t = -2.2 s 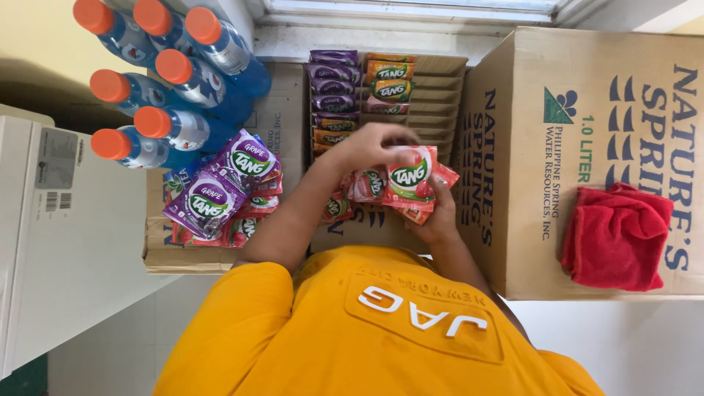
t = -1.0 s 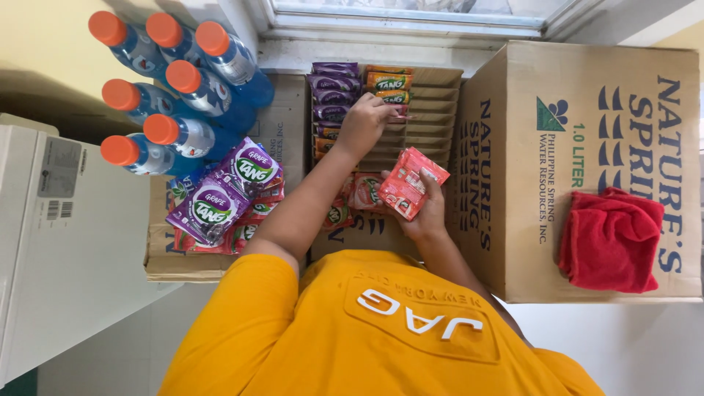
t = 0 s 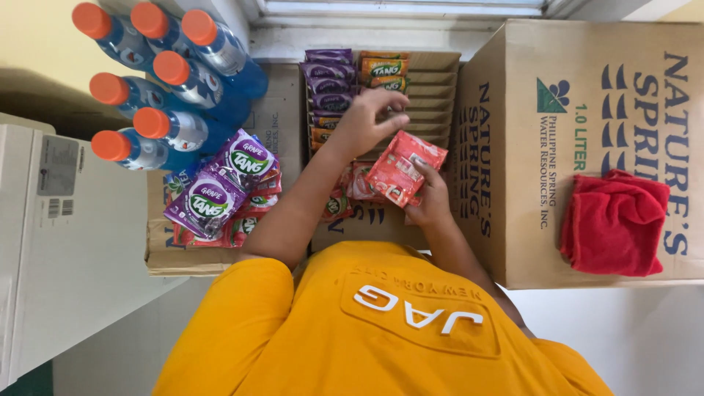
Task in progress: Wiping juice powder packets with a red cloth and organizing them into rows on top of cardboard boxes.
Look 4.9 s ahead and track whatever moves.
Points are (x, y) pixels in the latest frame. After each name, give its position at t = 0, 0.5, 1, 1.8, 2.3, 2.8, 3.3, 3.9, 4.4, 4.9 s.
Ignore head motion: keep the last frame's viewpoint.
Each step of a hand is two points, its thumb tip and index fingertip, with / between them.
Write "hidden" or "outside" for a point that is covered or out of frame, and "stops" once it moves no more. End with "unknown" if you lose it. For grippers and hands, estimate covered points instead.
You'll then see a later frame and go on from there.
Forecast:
red Tang juice packet: (399, 173) (402, 168) (414, 172) (390, 116) (385, 110) (382, 111) hidden hidden hidden hidden
red Tang juice packet: hidden (429, 162) (439, 150) (451, 159) (427, 166) (412, 169) (391, 108) (391, 117) (374, 100) (374, 100)
red Tang juice packet: (427, 157) (442, 159) (454, 156) hidden hidden (438, 161) (437, 167) (426, 170) (425, 165) (407, 118)
left hand: (408, 127)/(409, 105) (393, 157)/(392, 140) (386, 167)/(406, 162) (376, 117)/(380, 115) (374, 103)/(374, 100) (407, 162)/(415, 135) (378, 106)/(379, 108) (375, 111)/(377, 114) (396, 127)/(385, 129) (394, 121)/(396, 106)
right hand: (424, 166)/(415, 160) (436, 154)/(418, 158) (421, 166)/(431, 156) (432, 158)/(445, 157) (437, 157)/(424, 151) (415, 163)/(418, 158) (447, 153)/(435, 151) (446, 152)/(423, 149) (444, 152)/(421, 149) (427, 162)/(417, 148)

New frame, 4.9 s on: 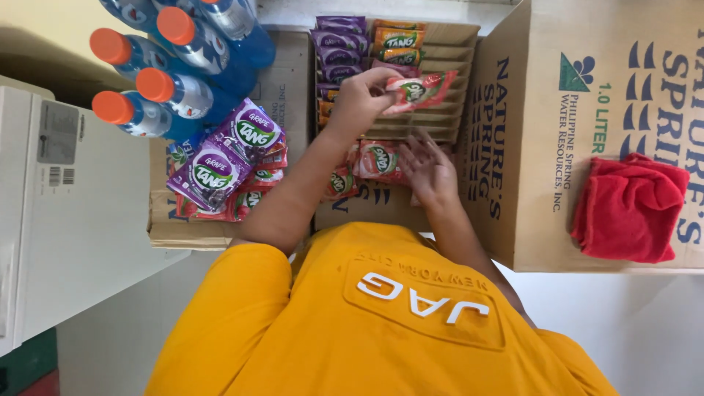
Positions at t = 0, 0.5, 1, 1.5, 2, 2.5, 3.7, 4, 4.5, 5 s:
red cloth: (629, 209) (629, 209) (629, 209) (629, 209) (629, 209) (629, 209) (629, 209) (630, 197) outside outside
red Tang juice packet: (418, 91) (383, 88) (383, 90) (368, 94) (368, 94) (368, 94) (368, 94) (368, 94) hidden hidden
stack of red Tang packets: (340, 183) (340, 183) (340, 183) (351, 177) (362, 171) (428, 175) (487, 236) (539, 341) outside outside
left hand: (400, 99)/(403, 83) (376, 82)/(390, 73) (375, 100)/(385, 82) (322, 151)/(325, 141) (346, 147)/(347, 136) (366, 150)/(358, 131) (458, 181)/(490, 167) (566, 240)/(631, 187) outside outside
right hand: (431, 144)/(421, 130) (434, 156)/(425, 147) (409, 158)/(400, 151) (332, 164)/(323, 146) (373, 169)/(379, 161) (442, 161)/(434, 150) (456, 215)/(448, 183) (521, 297)/(484, 256) outside/(531, 393) outside

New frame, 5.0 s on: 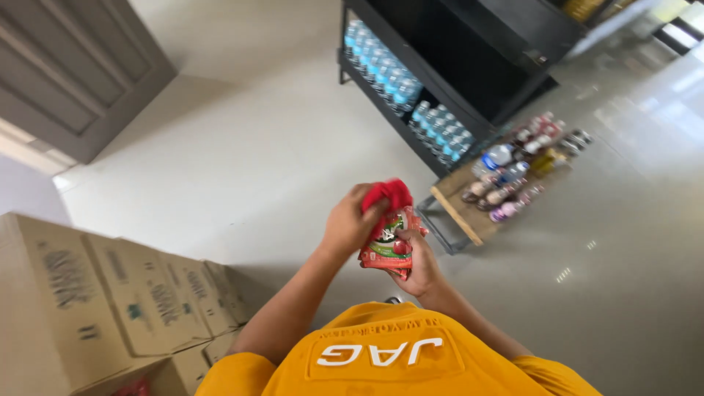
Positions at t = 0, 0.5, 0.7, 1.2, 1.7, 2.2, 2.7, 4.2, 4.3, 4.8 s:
red cloth: (387, 198) (647, 223) (663, 191) (603, 141) (642, 132) outside outside outside outside outside
stack of red Tang packets: (392, 242) (555, 242) (620, 241) (636, 170) (654, 183) outside outside outside outside outside
left hand: (388, 206)/(383, 186) (636, 275)/(665, 222) (664, 214)/(669, 177) (620, 145)/(620, 151) (661, 148)/(648, 139) outside outside outside outside outside
right hand: (398, 227)/(389, 224) (568, 238)/(575, 229) (601, 247)/(615, 234) (641, 172)/(641, 166) (668, 179)/(658, 183) outside outside outside outside outside

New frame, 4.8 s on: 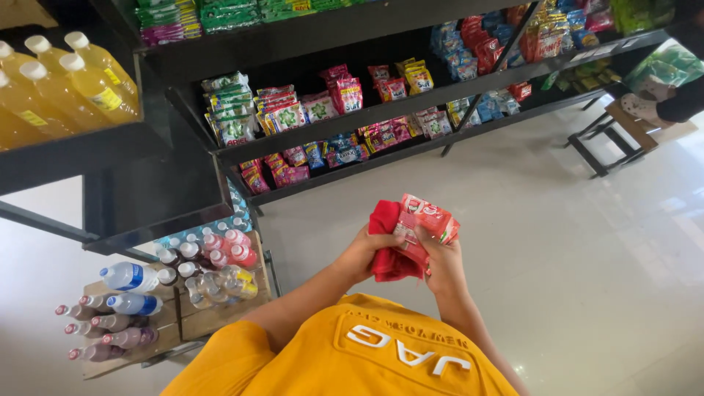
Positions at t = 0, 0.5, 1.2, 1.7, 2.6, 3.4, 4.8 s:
red cloth: (387, 242) (399, 227) (401, 242) (283, 162) (418, 129) (432, 113) (348, 135)
stack of red Tang packets: (427, 228) (459, 254) (452, 274) (332, 145) (440, 155) (422, 156) (386, 133)
left hand: (402, 240)/(399, 224) (402, 238)/(402, 201) (407, 254)/(420, 222) (292, 192)/(284, 156) (425, 142)/(436, 117) (443, 113)/(445, 99) (365, 135)/(358, 132)
right hand: (421, 228)/(431, 219) (453, 246)/(465, 233) (452, 272)/(464, 268) (330, 154)/(325, 156) (439, 154)/(443, 141) (420, 155)/(420, 151) (382, 133)/(387, 122)

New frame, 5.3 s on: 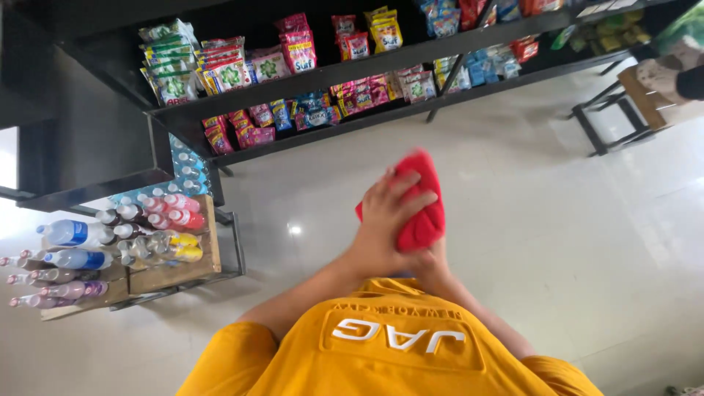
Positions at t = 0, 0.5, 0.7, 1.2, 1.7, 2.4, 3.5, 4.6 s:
red cloth: (416, 204) (409, 211) (399, 189) (453, 227) (447, 237) (458, 271) (456, 316) outside
stack of red Tang packets: (422, 205) (425, 245) (424, 238) (441, 254) (459, 270) (552, 317) (471, 240) outside
left hand: (430, 259)/(417, 189) (424, 224)/(422, 188) (408, 186)/(403, 168) (481, 282)/(489, 225) (456, 232)/(454, 215) (457, 254)/(476, 250) (446, 350)/(469, 326) outside
right hand: (415, 215)/(411, 204) (408, 236)/(407, 249) (423, 241)/(422, 238) (443, 229)/(444, 224) (456, 266)/(455, 260) (565, 330)/(575, 305) (500, 260)/(478, 242) outside

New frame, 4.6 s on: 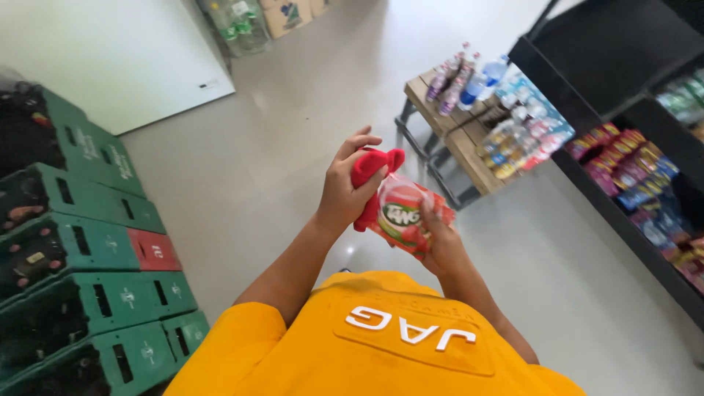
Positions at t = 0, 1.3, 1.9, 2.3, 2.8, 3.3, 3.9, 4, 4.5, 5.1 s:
red cloth: (372, 179) outside outside outside outside outside outside outside outside outside
stack of red Tang packets: (408, 215) outside outside outside outside outside outside outside outside outside
left hand: (387, 171)/(386, 161) outside outside outside outside outside outside outside outside outside
right hand: (425, 204)/(415, 200) outside outside outside outside outside outside outside outside outside

